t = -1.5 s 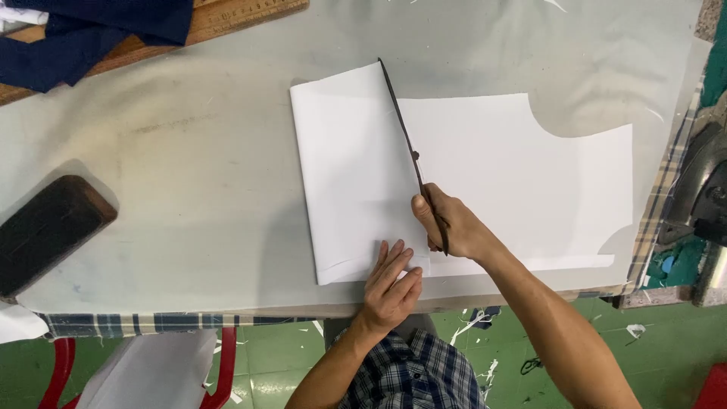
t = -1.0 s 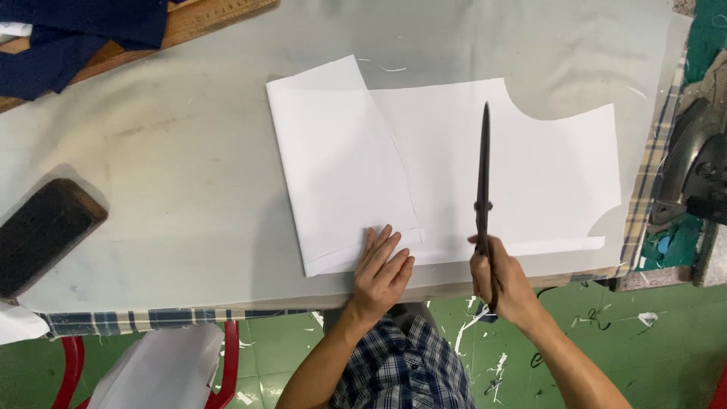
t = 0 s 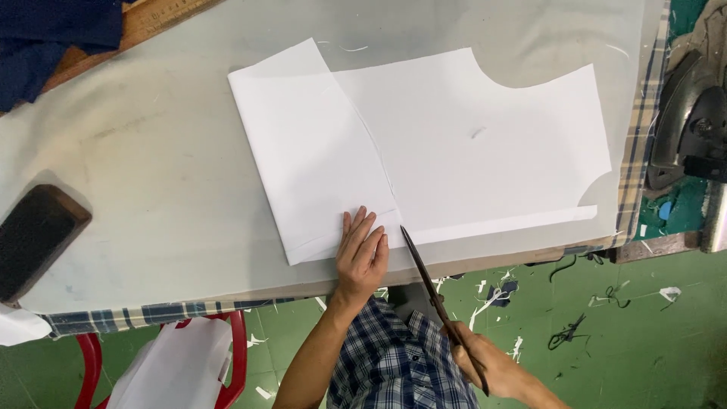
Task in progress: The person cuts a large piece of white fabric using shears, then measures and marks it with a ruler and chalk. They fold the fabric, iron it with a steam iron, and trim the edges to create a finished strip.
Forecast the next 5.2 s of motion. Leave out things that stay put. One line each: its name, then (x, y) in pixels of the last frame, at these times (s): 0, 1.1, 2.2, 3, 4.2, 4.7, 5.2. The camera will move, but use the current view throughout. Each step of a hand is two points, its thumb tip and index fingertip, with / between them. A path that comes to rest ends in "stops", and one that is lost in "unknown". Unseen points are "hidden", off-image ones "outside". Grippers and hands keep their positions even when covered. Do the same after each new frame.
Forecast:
large dark metal shears: (438, 304) (534, 45) (508, 110) stops
white cut shirt panel: (418, 153) (421, 137) (339, 176) (279, 342) (206, 337) stops
left hand: (385, 235)/(384, 229) (380, 233)/(380, 223) (111, 398)/(140, 397) outside (277, 367)/(256, 353) (387, 283)/(382, 277) (425, 247)/(439, 223)
right hand: (452, 347)/(435, 341) (522, 105)/(546, 84) (401, 308)/(412, 260) (312, 360)/(313, 348) (382, 297)/(390, 283) (437, 226)/(436, 224) (611, 340)/(602, 332)

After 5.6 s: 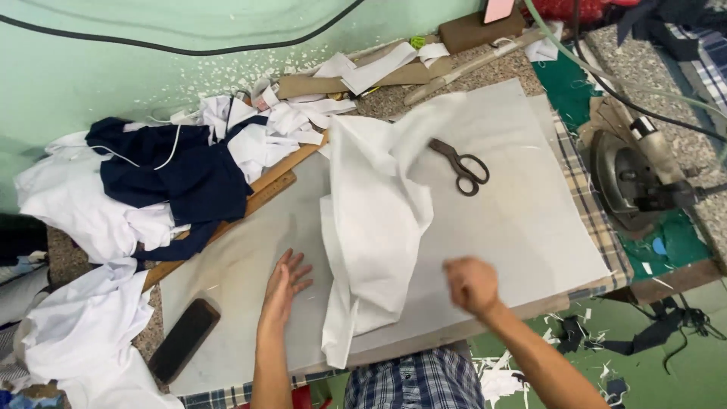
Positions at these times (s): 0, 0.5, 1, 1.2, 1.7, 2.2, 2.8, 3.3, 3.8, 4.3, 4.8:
large white fabric sheet: (375, 216) (368, 197) (369, 194) (373, 202) (413, 277) (559, 223) (390, 211) (396, 208) (370, 109) (368, 192) (373, 206)
left hand: (283, 264)/(292, 249) (352, 290)/(320, 287) (388, 307)/(361, 290) (364, 311)/(341, 297) (365, 318)/(399, 311) (436, 336)/(435, 333) (342, 305)/(338, 307) (331, 320)/(334, 318) (150, 191)/(151, 177) (310, 291)/(310, 292) (334, 306)/(321, 294)
right hand: (447, 273)/(445, 266) (439, 156)/(453, 138) (323, 267)/(329, 235) (373, 261)/(358, 260) (506, 265)/(493, 241) (564, 21)/outside (416, 224)/(409, 201) (488, 261)/(494, 266) (543, 59)/(568, 37) (474, 242)/(485, 232) (520, 258)/(526, 253)

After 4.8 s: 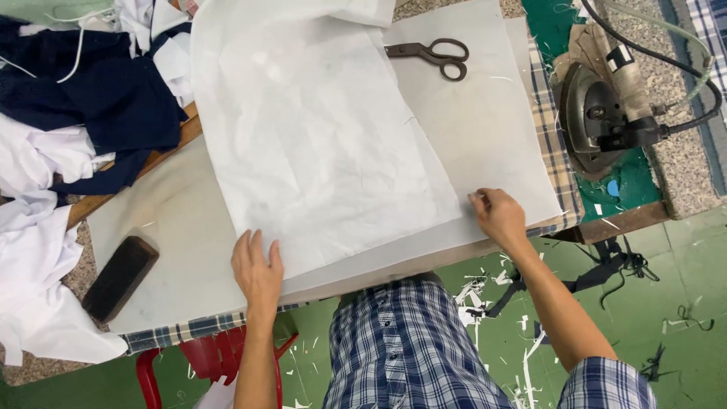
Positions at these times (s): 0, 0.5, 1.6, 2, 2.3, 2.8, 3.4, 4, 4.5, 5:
large white fabric sheet: (318, 136) (316, 136) (314, 138) (311, 141) (308, 143) (310, 146) (309, 147) (312, 145) (310, 140) (309, 171)
left hand: (274, 243)/(260, 230) (315, 222)/(295, 202) (316, 220)/(296, 201) (313, 219)/(288, 198) (287, 224)/(264, 200) (368, 237)/(359, 211) (356, 256)/(353, 245) (287, 221)/(276, 211) (253, 233)/(245, 242) (219, 341)/(216, 334)
right hand: (471, 197)/(478, 193) (445, 189)/(442, 191) (433, 218)/(441, 218) (415, 236)/(414, 211) (417, 237)/(415, 213) (424, 229)/(426, 206) (413, 206)/(411, 196) (387, 171)/(387, 160) (375, 211)/(375, 176) (379, 259)/(358, 253)

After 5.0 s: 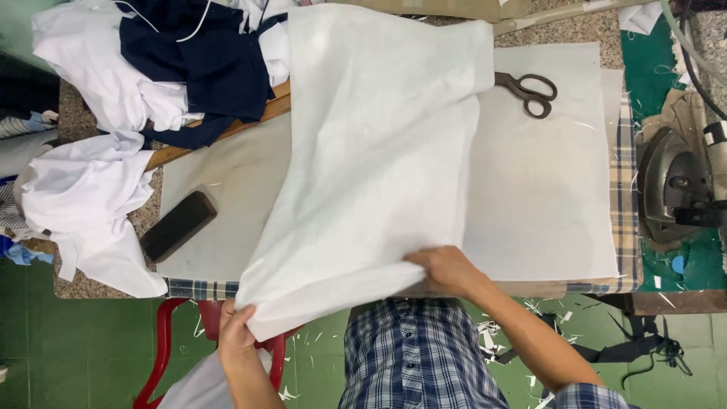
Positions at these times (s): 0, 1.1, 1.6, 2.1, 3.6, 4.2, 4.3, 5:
large white fabric sheet: (375, 170) (407, 183) (407, 171) (389, 212) (402, 136) (409, 111) (404, 120) (400, 146)
left hand: (252, 307)/(251, 300) (269, 272)/(274, 279) (335, 260)/(342, 245) (295, 155)/(304, 143) (379, 251)/(375, 255) (304, 163)/(300, 165) (313, 194)/(310, 203) (357, 233)/(349, 223)
right hand: (422, 272)/(403, 261) (448, 289)/(429, 256) (460, 266)/(437, 254) (483, 133)/(493, 90) (411, 243)/(410, 224) (539, 167)/(530, 160) (510, 204)/(501, 193) (541, 245)/(546, 230)

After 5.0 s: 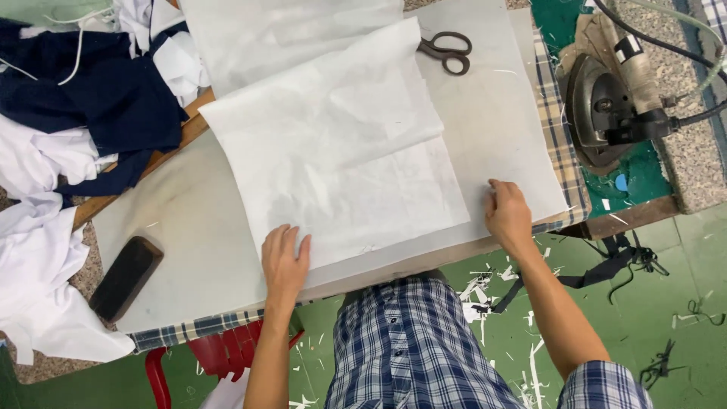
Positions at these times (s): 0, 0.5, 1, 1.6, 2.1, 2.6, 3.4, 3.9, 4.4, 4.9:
large white fabric sheet: (329, 136) (332, 142) (322, 136) (375, 171) stops
blue tailor's chalk: (621, 182) (621, 182) (621, 182) (621, 182) (629, 187) (348, 210) (347, 233) (377, 215) (653, 236) (491, 178)
wooden ruler: (157, 160) (157, 160) (157, 160) (157, 160) (157, 160) (157, 160) (87, 147) (138, 181) (410, 302) (477, 314)
left hand: (307, 236)/(297, 228) (385, 234)/(371, 205) (267, 247)/(243, 234) (272, 241)/(242, 233) (364, 210)/(341, 185) (193, 177)/(194, 169) (107, 135)/(106, 130) (216, 160)/(211, 145) (401, 251)/(382, 240) (471, 262)/(454, 255)
right hand: (492, 198)/(492, 182) (394, 216)/(392, 193) (385, 214)/(382, 192) (631, 192)/(637, 187) (618, 179)/(626, 183) (346, 212)/(348, 208) (341, 237)/(348, 229) (374, 218)/(378, 213) (636, 232)/(642, 229) (490, 182)/(488, 179)

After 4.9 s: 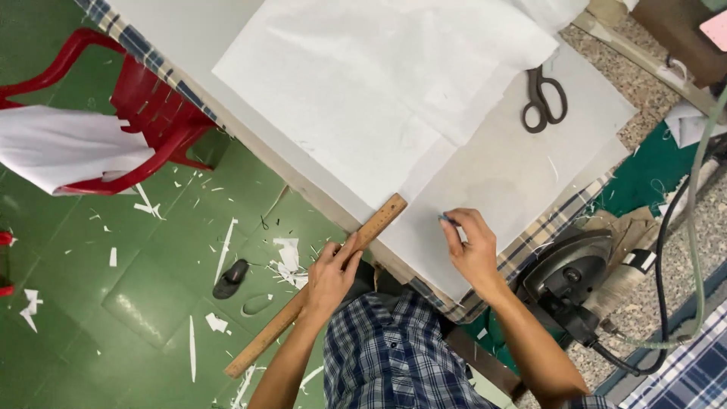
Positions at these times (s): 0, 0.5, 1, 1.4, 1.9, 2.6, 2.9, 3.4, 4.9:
blue tailor's chalk: (446, 218) (418, 202) (418, 195) (415, 194) (407, 197) (440, 182) (433, 181) (424, 172) (254, 29)
wooden ruler: (316, 286) (323, 283) (327, 281) (327, 280) (324, 283) (340, 262) (342, 260) (341, 261) (158, 122)
left hand: (359, 254)/(355, 236) (362, 253)/(359, 236) (364, 251)/(361, 233) (364, 251)/(361, 232) (363, 252)/(360, 234) (374, 237)/(375, 217) (376, 233)/(376, 214) (378, 232)/(376, 213) (173, 108)/(169, 94)
right hand: (442, 221)/(444, 216) (417, 205)/(417, 200) (424, 199)/(422, 194) (421, 198)/(419, 191) (415, 201)/(412, 197) (448, 187)/(445, 179) (441, 184)/(438, 176) (431, 180)/(430, 173) (251, 29)/(253, 25)

